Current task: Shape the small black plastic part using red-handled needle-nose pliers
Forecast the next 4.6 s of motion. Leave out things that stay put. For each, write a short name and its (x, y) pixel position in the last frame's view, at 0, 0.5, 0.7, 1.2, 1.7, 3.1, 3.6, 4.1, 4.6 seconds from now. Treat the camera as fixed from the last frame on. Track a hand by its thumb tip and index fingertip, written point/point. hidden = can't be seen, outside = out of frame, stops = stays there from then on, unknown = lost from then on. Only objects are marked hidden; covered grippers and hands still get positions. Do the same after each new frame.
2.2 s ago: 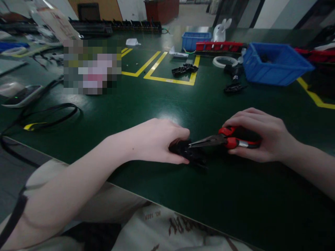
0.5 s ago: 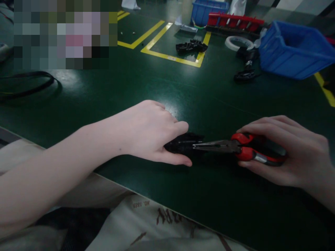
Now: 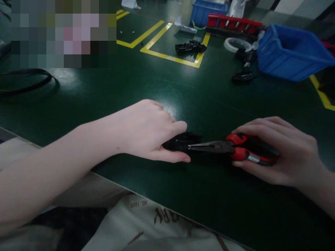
red-handled needle-nose pliers: (232, 148) (229, 147) (228, 146) (226, 144) (234, 141) (227, 141) (228, 140) (228, 139) (229, 138)
small black plastic part: (181, 142) (182, 141) (182, 140) (180, 141) (181, 141) (189, 132) (193, 132) (194, 131) (187, 133)
left hand: (188, 158)/(168, 140) (187, 154)/(168, 138) (185, 152)/(168, 137) (184, 153)/(177, 131) (187, 149)/(188, 134) (184, 137)/(184, 137) (188, 137)/(183, 139) (189, 136)/(184, 137) (184, 144)/(192, 139)
right hand: (230, 159)/(235, 135) (230, 157)/(233, 136) (231, 156)/(230, 136) (227, 155)/(231, 132) (231, 152)/(239, 128) (228, 154)/(234, 128) (228, 154)/(234, 128) (228, 153)/(234, 128) (228, 151)/(235, 127)

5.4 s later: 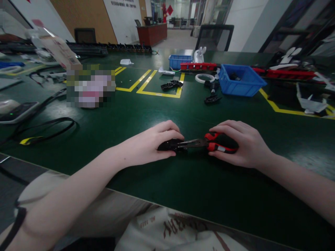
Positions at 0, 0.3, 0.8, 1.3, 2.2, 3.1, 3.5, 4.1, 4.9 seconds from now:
small black plastic part: (172, 146) (174, 145) (176, 145) (175, 145) (175, 143) (178, 142) (177, 140) (172, 143) (170, 142)
left hand: (174, 153)/(184, 141) (176, 153)/(181, 138) (178, 152)/(181, 138) (177, 153)/(181, 138) (177, 152)/(179, 137) (177, 150)/(179, 136) (179, 149)/(177, 138) (177, 156)/(174, 139) (175, 151)/(164, 140)
right hand: (210, 152)/(211, 133) (210, 152)/(210, 134) (210, 153)/(209, 136) (210, 153)/(209, 135) (210, 152)/(210, 136) (207, 154)/(209, 145) (202, 154)/(205, 144) (202, 155)/(208, 149) (201, 156)/(209, 149)

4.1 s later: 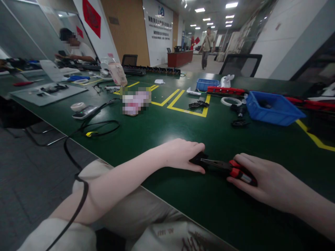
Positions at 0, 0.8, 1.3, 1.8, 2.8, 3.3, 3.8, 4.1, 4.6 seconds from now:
red-handled needle-nose pliers: (230, 168) (230, 168) (227, 168) (231, 168) (238, 156) (238, 155) (239, 155) (243, 146) (236, 150)
small black plastic part: (199, 159) (197, 158) (197, 157) (196, 157) (198, 159) (195, 156) (193, 140) (199, 140) (199, 140)
left hand: (204, 172)/(200, 155) (201, 167)/(190, 154) (200, 166)/(190, 154) (201, 166)/(189, 156) (199, 168)/(195, 154) (195, 163)/(190, 153) (193, 147)/(189, 139) (202, 133)/(199, 116) (264, 161)/(252, 162)
right hand: (229, 177)/(236, 173) (228, 179)/(237, 173) (226, 179)/(236, 175) (231, 178)/(237, 171) (241, 163)/(244, 154) (242, 163)/(244, 153) (252, 154)/(246, 151) (259, 151)/(254, 148) (251, 157)/(246, 154)

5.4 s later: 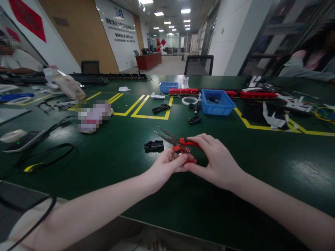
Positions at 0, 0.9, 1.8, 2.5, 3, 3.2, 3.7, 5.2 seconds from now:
red-handled needle-nose pliers: (180, 146) (185, 141) stops
small black plastic part: (154, 146) (154, 146) (154, 146) (154, 146) (151, 157) (152, 164) (151, 167) (150, 167)
small silver metal pin: hidden hidden (160, 161) (159, 155) (156, 153) (156, 161) (156, 166) hidden
left hand: (191, 154)/(189, 150) (172, 166)/(174, 164) (162, 157)/(159, 157) (152, 155)/(153, 151) (156, 162)/(155, 153) (157, 172)/(156, 159) (158, 175)/(156, 162) (160, 175)/(153, 164)
right hand: (184, 163)/(186, 143) (192, 155)/(190, 136) (164, 162)/(163, 164) (163, 156)/(161, 157) (161, 152)/(160, 154) (161, 158)/(160, 161) (159, 162)/(159, 165) (155, 162)/(158, 169)

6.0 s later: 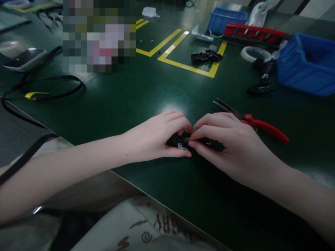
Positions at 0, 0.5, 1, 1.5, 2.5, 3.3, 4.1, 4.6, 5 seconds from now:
red-handled needle-nose pliers: (247, 121) (247, 121) (247, 121) (247, 121) (235, 129) (233, 137) (229, 140) stops
small black plastic part: (181, 141) (182, 141) (192, 140) (195, 138) (190, 132) (185, 128) (186, 136) stops
left hand: (192, 156)/(186, 139) (193, 157)/(186, 137) (192, 154)/(194, 132) (189, 152)/(192, 135) (194, 161)/(202, 124) (187, 143)/(196, 118) (187, 146)/(196, 133) (188, 146)/(196, 132) (190, 145)/(199, 130)
right hand: (194, 140)/(192, 146) (192, 142)/(192, 147) (237, 238)/(233, 240) (257, 173)/(241, 147) (230, 142)/(238, 122) (228, 148)/(232, 129) (225, 150)/(228, 131) (226, 149)/(226, 133) (227, 151)/(228, 133)

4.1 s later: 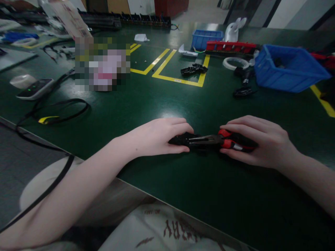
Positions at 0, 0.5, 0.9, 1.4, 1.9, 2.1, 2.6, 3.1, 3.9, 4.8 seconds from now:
right hand: (221, 149)/(220, 132) (222, 149)/(218, 134) (222, 150)/(221, 134) (223, 147)/(222, 132) (224, 149)/(224, 134) (224, 148)/(224, 134) (225, 149)/(223, 135) (226, 148)/(226, 136) (226, 148)/(224, 139) (234, 149)/(226, 139)

